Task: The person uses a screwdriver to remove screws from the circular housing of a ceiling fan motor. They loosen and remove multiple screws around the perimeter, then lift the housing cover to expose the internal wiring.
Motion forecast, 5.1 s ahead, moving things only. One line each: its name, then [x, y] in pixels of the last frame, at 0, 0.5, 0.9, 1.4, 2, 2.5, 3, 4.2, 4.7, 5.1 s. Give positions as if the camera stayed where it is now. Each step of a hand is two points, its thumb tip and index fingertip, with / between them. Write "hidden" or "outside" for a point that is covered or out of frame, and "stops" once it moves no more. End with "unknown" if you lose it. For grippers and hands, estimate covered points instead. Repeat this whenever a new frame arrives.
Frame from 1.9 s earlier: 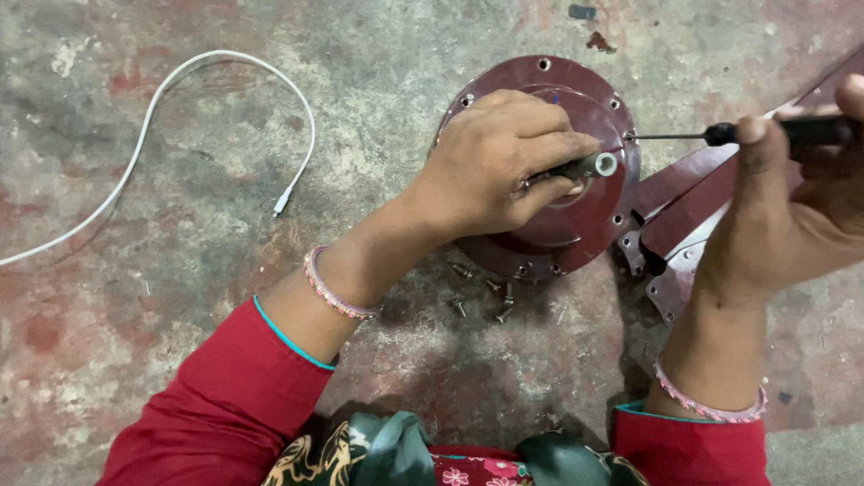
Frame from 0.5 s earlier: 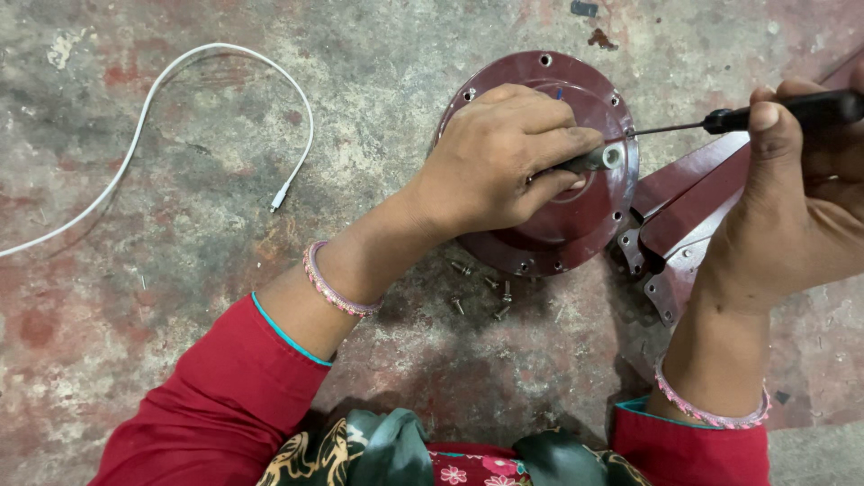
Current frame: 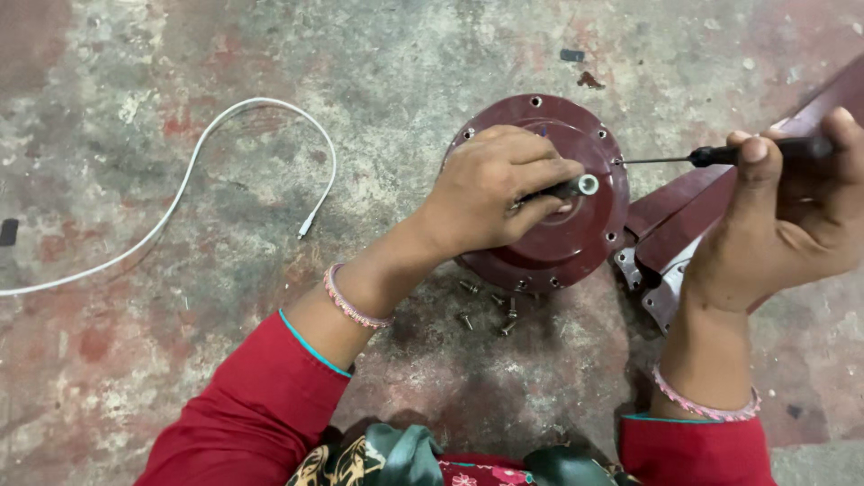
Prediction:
maroon round fan motor housing: [535, 194] [536, 192] [541, 183] [526, 183] [519, 185] [517, 185] [506, 194] [497, 188] stops
black-handled screwdriver: [726, 155] [740, 171] [655, 201] [661, 280] [734, 184] [750, 193] [652, 200] [682, 223] [673, 222] [661, 219]
left hand: [559, 207]/[575, 170] [563, 195]/[574, 158] [540, 155]/[533, 114] [525, 149]/[527, 99] [513, 152]/[506, 119] [546, 159]/[507, 106] [552, 195]/[560, 153] [535, 194]/[547, 159] stops
right hand: [749, 165]/[814, 126] [781, 144]/[827, 113] [669, 147]/[683, 124] [632, 225]/[616, 200] [801, 165]/[838, 138] [824, 185]/[849, 159] [668, 185]/[721, 165] [714, 238]/[744, 203] [688, 213]/[709, 204] [695, 209]/[690, 198]

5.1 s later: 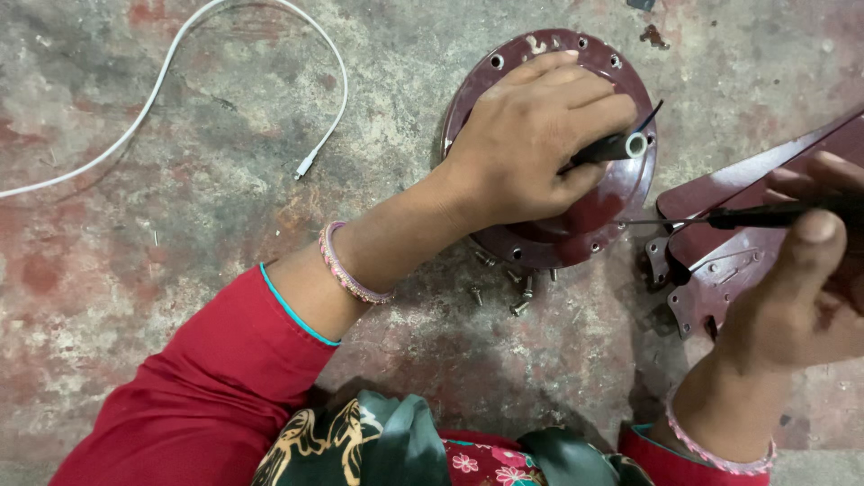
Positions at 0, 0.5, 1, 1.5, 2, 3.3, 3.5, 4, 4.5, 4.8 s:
maroon round fan motor housing: [549, 150] [551, 151] [551, 152] [555, 148] [567, 146] [577, 146] [575, 148] [567, 147] stops
black-handled screwdriver: [743, 217] [728, 229] [737, 230] [760, 231] [742, 258] [704, 280] [713, 276] [838, 238] [762, 216] [773, 195]
left hand: [594, 160]/[623, 121] [601, 172]/[612, 131] [607, 162]/[615, 131] [616, 171]/[633, 133] [578, 171]/[619, 129] [630, 181]/[595, 120] [622, 173]/[606, 125] [608, 177]/[625, 129] [595, 177]/[620, 133] [599, 177]/[620, 132]
right hand: [796, 213]/[788, 197] [767, 243]/[812, 223] [787, 245]/[836, 214] [805, 238]/outside [800, 267]/outside [715, 287]/[778, 254] [760, 287]/[809, 248] outside [788, 212]/outside [820, 207]/outside

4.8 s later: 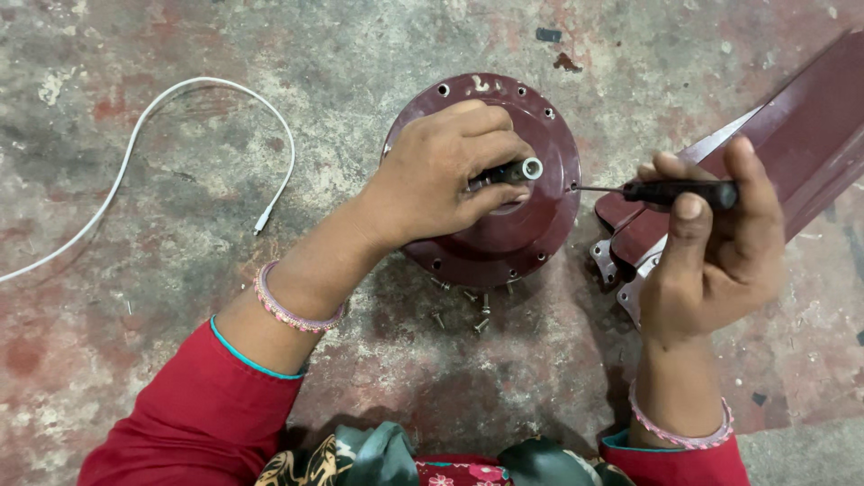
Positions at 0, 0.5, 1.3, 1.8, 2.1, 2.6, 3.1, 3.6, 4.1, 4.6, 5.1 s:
black-handled screwdriver: [655, 192] [656, 193] [645, 228] [714, 231] [686, 208] [656, 219] [639, 230] [640, 248] [638, 251] [630, 242] [643, 248]
left hand: [516, 199]/[520, 160] [519, 195]/[526, 158] [495, 188]/[521, 156] [509, 159]/[506, 80] [538, 191]/[511, 72] [527, 188]/[550, 133] [526, 191]/[553, 143] stops
right hand: [689, 196]/[732, 163] [674, 193]/[723, 169] [680, 221]/[713, 188] [808, 243]/outside [749, 227]/[813, 198] [694, 219]/[741, 199] [652, 220]/[705, 205] [625, 234]/[710, 244] [697, 272]/[699, 195] [649, 240]/[691, 228] [622, 231]/[702, 215]

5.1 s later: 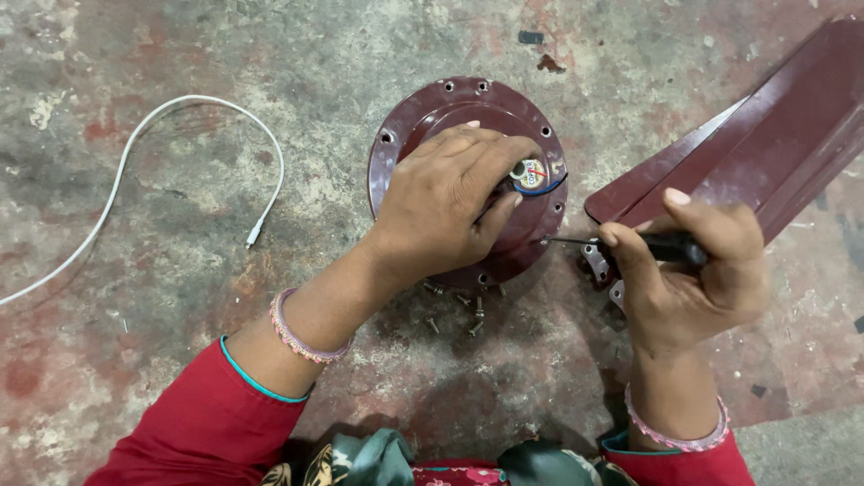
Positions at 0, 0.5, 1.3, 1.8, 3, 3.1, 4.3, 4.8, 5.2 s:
black-handled screwdriver: [629, 244] [627, 228] [623, 233] [668, 235] [642, 207] [638, 213] [627, 214] [623, 221] [624, 226]
right hand: [608, 228]/[684, 209] [696, 226]/[688, 183] [644, 228]/[694, 194] [722, 231]/[773, 220] [668, 213]/[712, 193] [661, 205]/[719, 211] [655, 208]/[698, 204] [640, 214]/[689, 211] [617, 219]/[659, 195]

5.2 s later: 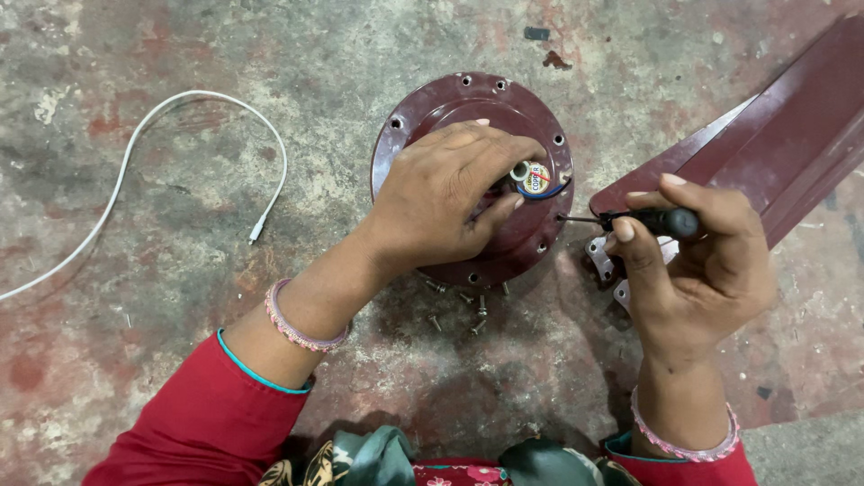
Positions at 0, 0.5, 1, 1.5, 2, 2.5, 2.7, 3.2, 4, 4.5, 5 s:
maroon round fan motor housing: [471, 180] [473, 180] [476, 184] [478, 188] [479, 187] [476, 200] [474, 197] [479, 211] [476, 204] [476, 203] [473, 214]
black-handled screwdriver: [629, 221] [640, 209] [646, 219] [638, 229] [650, 231] [659, 264] [628, 300] [651, 280] [672, 191] [689, 210] [712, 292]
left hand: [516, 199]/[534, 146] [519, 198]/[534, 146] [520, 197]/[537, 148] [520, 202]/[543, 152] [524, 200]/[541, 156] [513, 214]/[503, 185] [509, 209]/[505, 189] [512, 200]/[503, 177] [511, 199]/[502, 178] [516, 210]/[507, 188] [466, 166]/[483, 128]
right hand: [622, 215]/[666, 190] [617, 207]/[667, 180] [692, 224]/[716, 180] [666, 221]/[692, 219] [695, 226]/[712, 222] [740, 279]/[752, 242] [678, 312]/[702, 282] [698, 306]/[744, 275] [713, 188]/[744, 171] [697, 172]/[730, 184] [768, 331]/[759, 265]

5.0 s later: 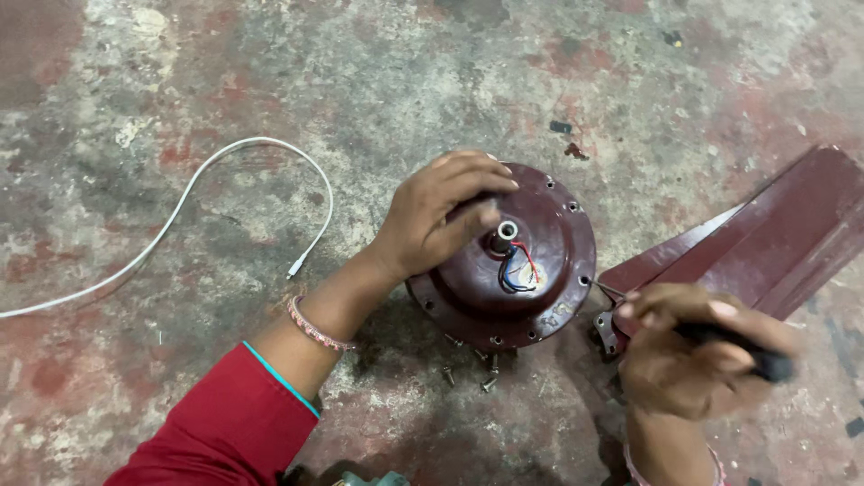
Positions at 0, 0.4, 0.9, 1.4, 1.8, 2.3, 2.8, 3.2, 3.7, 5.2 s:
maroon round fan motor housing: [499, 255] [499, 254] [506, 257] [505, 256] [513, 255] [518, 253] [533, 226] [530, 219] [535, 216] [512, 216]
black-handled screwdriver: [695, 329] [654, 253] [613, 254] [606, 279] [588, 264] [606, 266] [625, 186] [619, 172] [622, 166] hidden
left hand: [501, 215]/[510, 189] [464, 176]/[466, 163] [464, 163]/[474, 171] [467, 171]/[489, 169] [461, 151]/[501, 162] [459, 160]/[498, 163] [476, 215]/[486, 136] [511, 267]/[473, 127] [511, 273]/[477, 125] [461, 218]/[470, 179]
right hand: [740, 360]/[730, 309] [618, 235]/[627, 229] [584, 239]/[599, 221] [578, 255]/[577, 226] [550, 232]/[555, 232] [571, 234]/[567, 238] [589, 167]/[582, 185] [585, 156]/[579, 174] [587, 153]/[580, 170] unknown

